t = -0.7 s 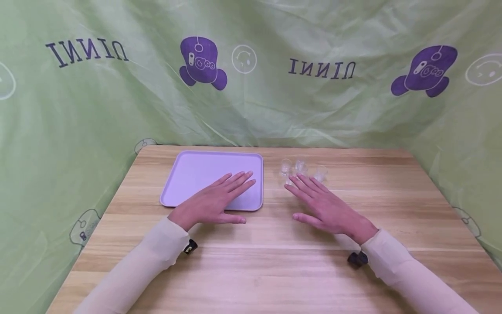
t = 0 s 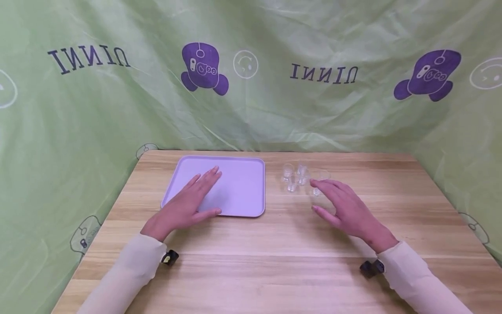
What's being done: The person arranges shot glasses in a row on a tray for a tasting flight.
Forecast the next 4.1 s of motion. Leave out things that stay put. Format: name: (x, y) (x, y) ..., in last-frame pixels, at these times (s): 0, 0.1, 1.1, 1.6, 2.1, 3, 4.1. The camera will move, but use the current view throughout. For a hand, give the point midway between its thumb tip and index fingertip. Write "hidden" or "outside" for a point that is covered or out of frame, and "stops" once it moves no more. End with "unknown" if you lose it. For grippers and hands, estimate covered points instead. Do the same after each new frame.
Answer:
left hand: (220, 193) (215, 191) (180, 187) (178, 194) (176, 196) stops
right hand: (313, 196) (315, 194) (331, 185) (327, 186) (324, 186) (321, 188) (319, 189)

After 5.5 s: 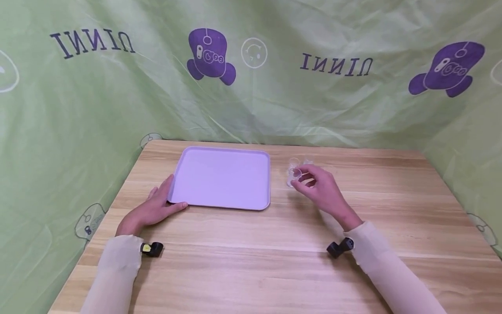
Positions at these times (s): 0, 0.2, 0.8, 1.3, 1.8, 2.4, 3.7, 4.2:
clear shot glass: (295, 176) (277, 176) (238, 165) (220, 162) (209, 158) (198, 161) (194, 165) (194, 165)
right hand: (293, 178) (275, 175) (235, 166) (217, 161) (206, 157) (196, 160) (194, 165) (204, 158)

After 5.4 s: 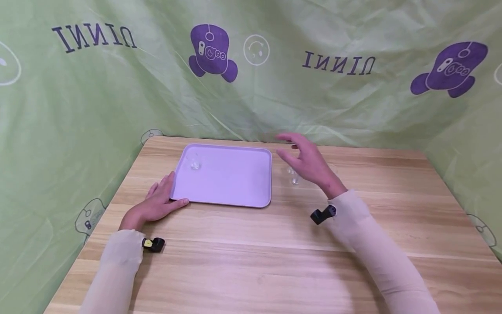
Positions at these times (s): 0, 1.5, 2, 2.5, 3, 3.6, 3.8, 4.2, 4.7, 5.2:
clear shot glass: (328, 174) (328, 174) (330, 173) (330, 173) (331, 171) (330, 161) (322, 159) (305, 155) (275, 158) (245, 160)
right hand: (277, 144) (327, 164) (327, 171) (328, 174) (330, 168) (329, 158) (322, 157) (303, 153) (272, 158) (244, 160)

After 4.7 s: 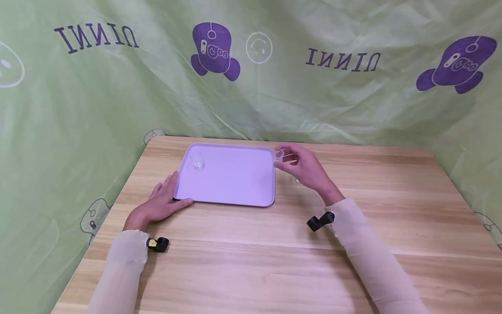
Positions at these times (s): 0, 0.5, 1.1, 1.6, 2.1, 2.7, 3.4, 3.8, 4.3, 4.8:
clear shot glass: (278, 157) (249, 159) (236, 163) (227, 164) (223, 160) (216, 161) (213, 160) (209, 160) stops
right hand: (275, 157) (247, 159) (235, 164) (226, 164) (221, 159) (215, 160) (211, 160) (206, 160) stops

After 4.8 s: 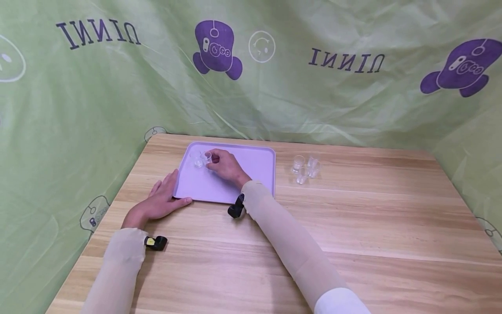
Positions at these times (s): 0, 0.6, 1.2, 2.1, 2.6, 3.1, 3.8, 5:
right hand: (205, 161) (206, 159) (214, 164) (240, 165) (271, 158) (306, 151) (319, 161) (318, 166)

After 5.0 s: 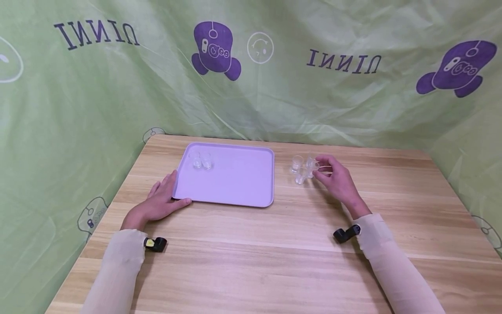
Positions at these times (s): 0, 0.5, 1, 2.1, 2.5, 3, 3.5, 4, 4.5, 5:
clear shot glass: (311, 169) (311, 170) (312, 170) (316, 169) (318, 164) (311, 156) (298, 150) (277, 152) (254, 159) (238, 163)
right hand: (316, 166) (315, 168) (316, 169) (318, 168) (320, 161) (311, 153) (298, 148) (276, 150) (253, 158) (237, 164)

